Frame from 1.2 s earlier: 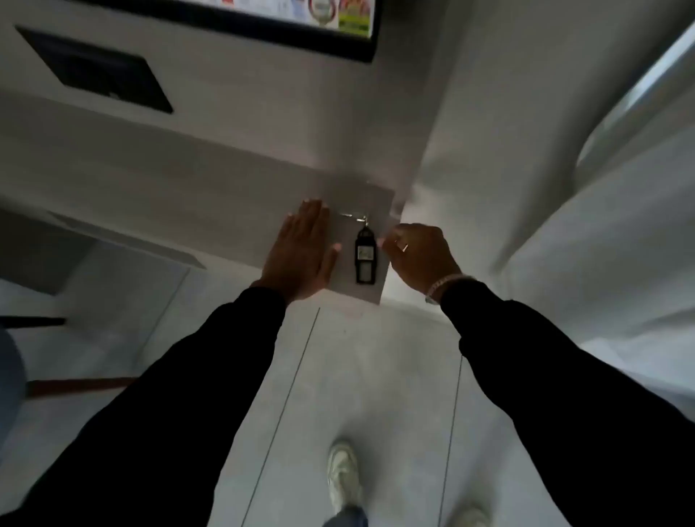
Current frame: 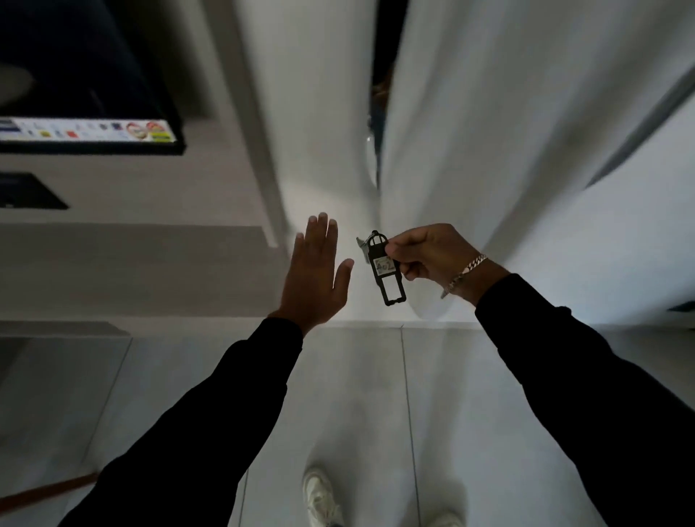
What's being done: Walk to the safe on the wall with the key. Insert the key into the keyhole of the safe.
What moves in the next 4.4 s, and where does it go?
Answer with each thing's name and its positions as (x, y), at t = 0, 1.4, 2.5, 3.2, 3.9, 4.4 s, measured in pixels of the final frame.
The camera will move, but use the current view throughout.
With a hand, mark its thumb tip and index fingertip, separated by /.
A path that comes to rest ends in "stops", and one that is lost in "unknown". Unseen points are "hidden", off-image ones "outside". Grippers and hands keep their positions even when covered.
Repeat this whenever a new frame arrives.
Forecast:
key with black tag: (383, 265) outside outside outside outside outside
left hand: (347, 261)/(330, 224) outside outside outside outside outside
right hand: (387, 252)/(384, 253) outside outside outside outside outside

